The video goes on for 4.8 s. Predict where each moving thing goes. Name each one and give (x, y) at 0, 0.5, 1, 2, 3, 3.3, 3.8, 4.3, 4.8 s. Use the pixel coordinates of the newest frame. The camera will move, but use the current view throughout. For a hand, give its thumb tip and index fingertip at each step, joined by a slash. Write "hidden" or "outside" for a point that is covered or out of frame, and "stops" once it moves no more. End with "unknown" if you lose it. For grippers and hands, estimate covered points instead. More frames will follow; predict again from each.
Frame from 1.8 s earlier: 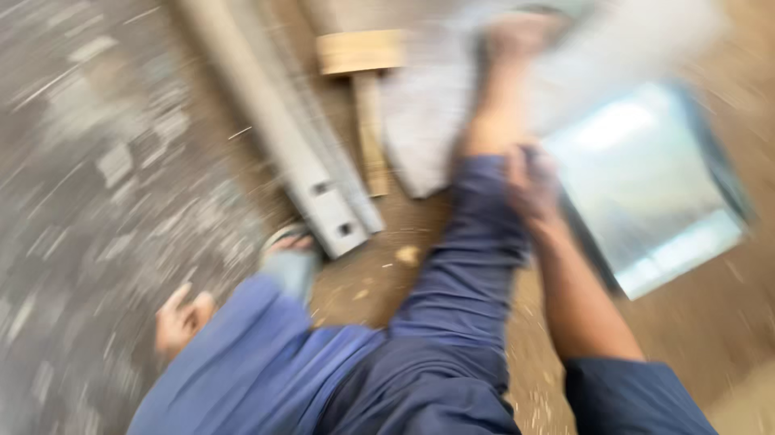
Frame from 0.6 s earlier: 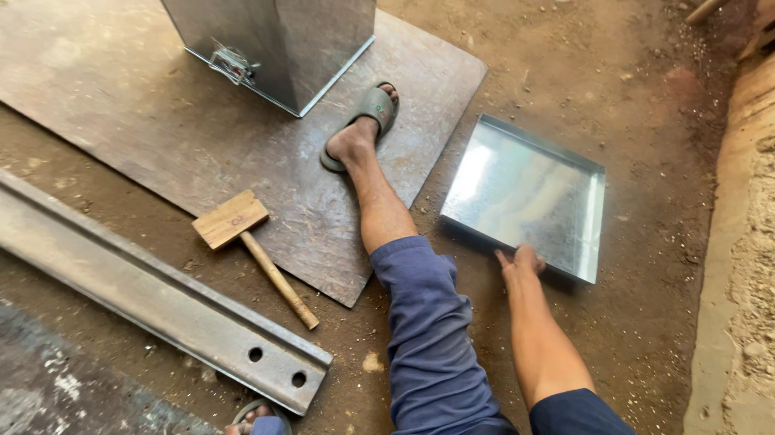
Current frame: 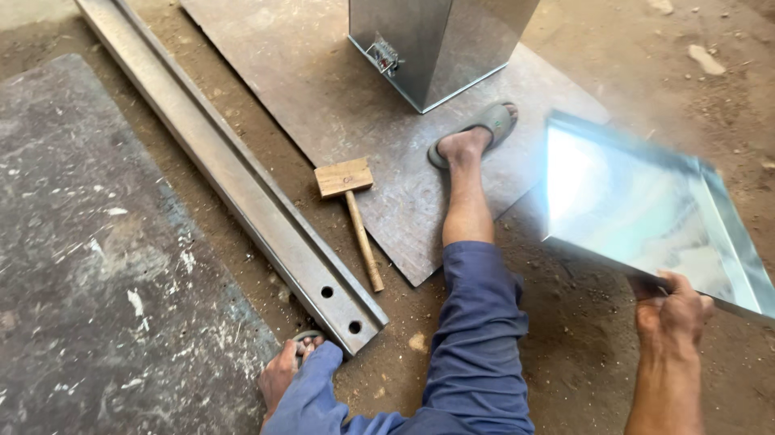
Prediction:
square galvanized metal tray: (648, 215) (311, 225) (247, 240) (175, 278) (172, 286) (141, 310) (147, 321) stops
wooden mallet: (349, 196) (349, 196) (349, 196) (349, 196) (349, 196) (349, 196) (353, 200) (365, 232) (342, 303)
left hand: (316, 343)/(302, 348) (317, 340)/(303, 342) (299, 346)/(287, 332) (255, 357)/(251, 346) (315, 319)/(311, 306) (313, 320)/(307, 309) (307, 315)/(308, 320) (307, 317)/(309, 321) (314, 320)/(314, 321)
right hand: (661, 274)/(665, 274) (372, 259)/(374, 267) (289, 325)/(292, 329) (316, 268)/(333, 283) (286, 266)/(303, 276) (282, 265)/(301, 277) (355, 245)/(367, 236) (373, 287)/(386, 290) (366, 349)/(370, 366)

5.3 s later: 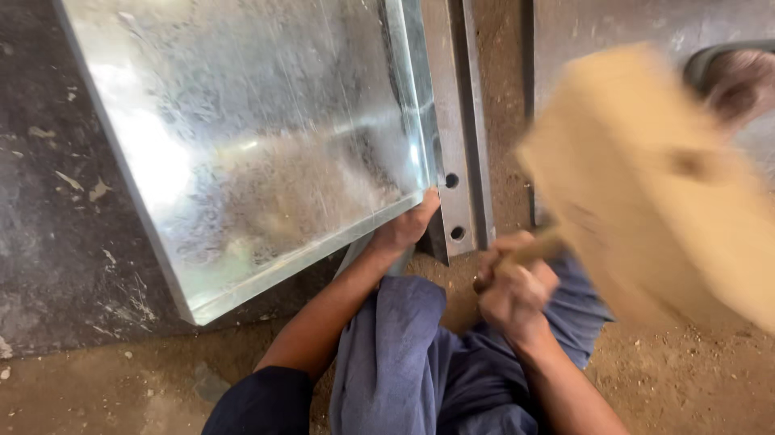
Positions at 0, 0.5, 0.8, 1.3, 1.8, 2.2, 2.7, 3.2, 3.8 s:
square galvanized metal tray: (272, 103) (263, 95) (258, 97) (246, 99) (271, 108) (319, 68) (315, 65) (317, 73) (310, 68)
wooden mallet: (630, 217) (472, 175) (542, 209) (569, 202) (485, 85) (485, 76) (480, 74) (475, 78) (492, 33)
left hand: (431, 189)/(427, 194) (427, 188)/(424, 189) (425, 188)/(423, 184) (426, 192)/(426, 190) (437, 202)/(437, 196) (201, 49)/outside outside outside outside
right hand: (514, 252)/(490, 260) (487, 254)/(482, 267) (501, 261)/(491, 273) (505, 256)/(495, 282) (454, 176)/(459, 195) (438, 150)/(442, 164) (436, 148)/(444, 169) (439, 155)/(445, 171) (480, 127)/(489, 149)

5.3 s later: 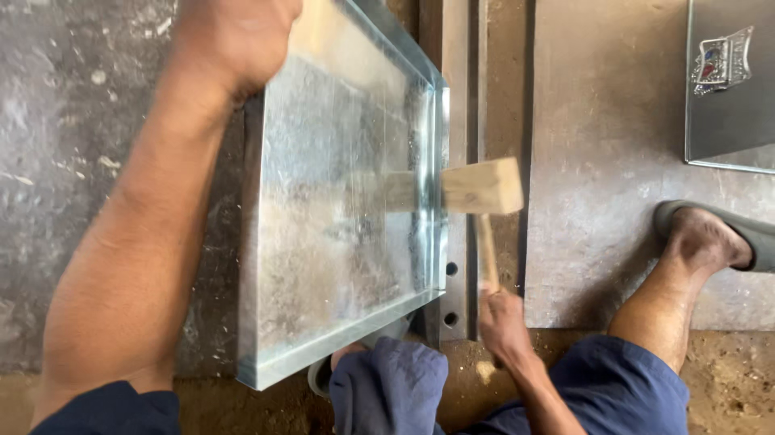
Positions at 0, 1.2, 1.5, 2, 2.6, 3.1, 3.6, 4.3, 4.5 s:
wooden mallet: (482, 209) (522, 124) (491, 117) (597, 106) (533, 108) (508, 105) (534, 118) (503, 206) (540, 275)
right hand: (488, 282)/(483, 313) (509, 239)/(491, 258) (502, 206)/(491, 233) (513, 204)/(496, 228) (499, 194)/(488, 225) (496, 186)/(486, 223) (511, 232)/(499, 264) (496, 308)/(488, 327) (499, 336)/(486, 347)

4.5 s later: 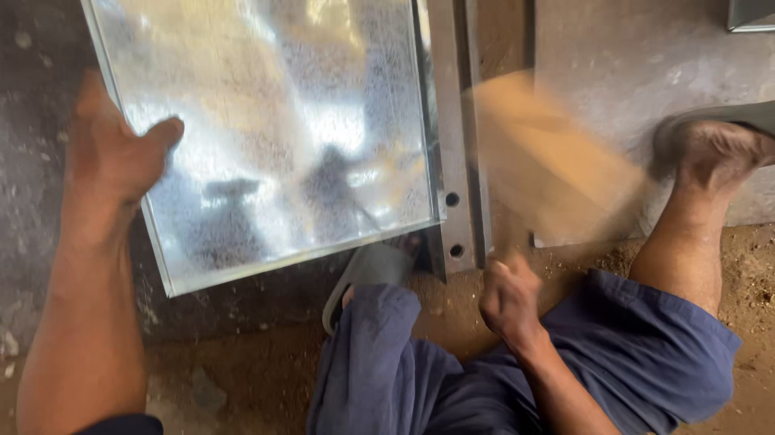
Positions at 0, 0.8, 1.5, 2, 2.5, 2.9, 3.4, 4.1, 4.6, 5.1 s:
square galvanized metal tray: (272, 121) (279, 126) (281, 120) (277, 118) (280, 114) (283, 116) (290, 122) (290, 123) (293, 123) (277, 113)
wooden mallet: (545, 187) (532, 229) (495, 225) (532, 212) (534, 144) (609, 104) (505, 39) outside outside (498, 89)
left hand: (173, 124)/(138, 81) (184, 135)/(160, 91) (184, 129)/(157, 82) (191, 129)/(157, 82) (193, 125)/(157, 70) (188, 124)/(149, 84) (192, 118)/(147, 79) (190, 119)/(147, 82) (191, 119)/(152, 73) (189, 127)/(150, 83)
right hand: (502, 258)/(491, 272) (502, 302)/(491, 319) (496, 305)/(487, 324) (506, 277)/(496, 302) (505, 232)/(493, 260) (511, 198)/(495, 228) (500, 151)/(489, 186) (489, 109)/(482, 148) (486, 93)/(481, 133) (491, 187)/(487, 220)

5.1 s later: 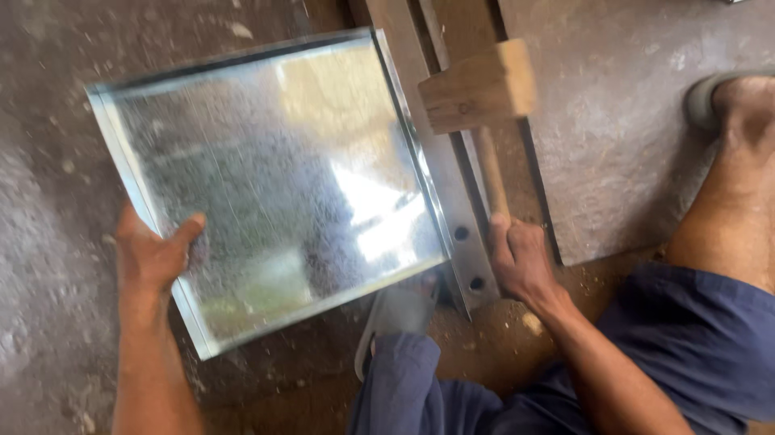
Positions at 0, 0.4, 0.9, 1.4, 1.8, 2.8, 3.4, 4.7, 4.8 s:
square galvanized metal tray: (276, 187) (272, 183) (306, 180) (316, 174) (313, 187) (318, 188) (315, 190) stops
wooden mallet: (480, 118) (474, 220) (475, 141) (472, 124) (495, 233) (647, 300) (656, 245) (464, 101) (463, 100)
left hand: (200, 220)/(164, 190) (201, 221)/(167, 192) (226, 212)/(194, 197) (374, 174)/(364, 154) (429, 164)/(431, 152) (422, 162)/(421, 161) (423, 161)/(423, 159) (418, 149)/(388, 115) (417, 150)/(388, 115)
right hand: (494, 216)/(500, 248) (508, 305)/(514, 326) (470, 241)/(485, 264) (448, 230)/(464, 237) (496, 323)/(511, 332) (548, 353)/(535, 357) (552, 331)/(533, 348) (485, 181)/(482, 212) (484, 174)/(480, 206)

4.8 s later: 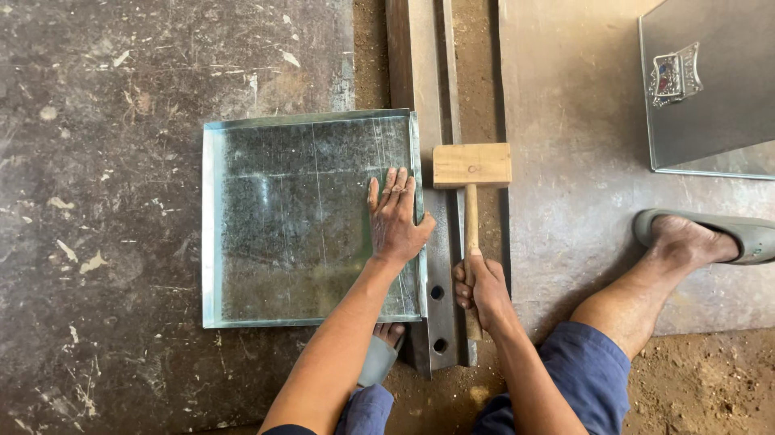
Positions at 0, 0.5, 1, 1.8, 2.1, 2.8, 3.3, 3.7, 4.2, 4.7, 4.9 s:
wooden mallet: (471, 185) (552, 132) (487, 128) (518, 131) (506, 122) (561, 193) (476, 246) (521, 280) (464, 309) (496, 324) (516, 323)
left hand: (423, 213)/(407, 176) (423, 213)/(408, 177) (424, 214)/(409, 177) (425, 210)/(410, 175) (426, 212)/(408, 177) (394, 203)/(386, 173) stops
right hand: (473, 250)/(464, 276) (481, 228)/(473, 255) (483, 216)/(472, 235) (487, 201)/(479, 219) (480, 210)/(470, 230) (489, 277)/(477, 301) (483, 323)/(477, 345) (497, 362)/(483, 378) (482, 383)/(470, 407) (489, 397)/(475, 420) (498, 395)/(477, 412)

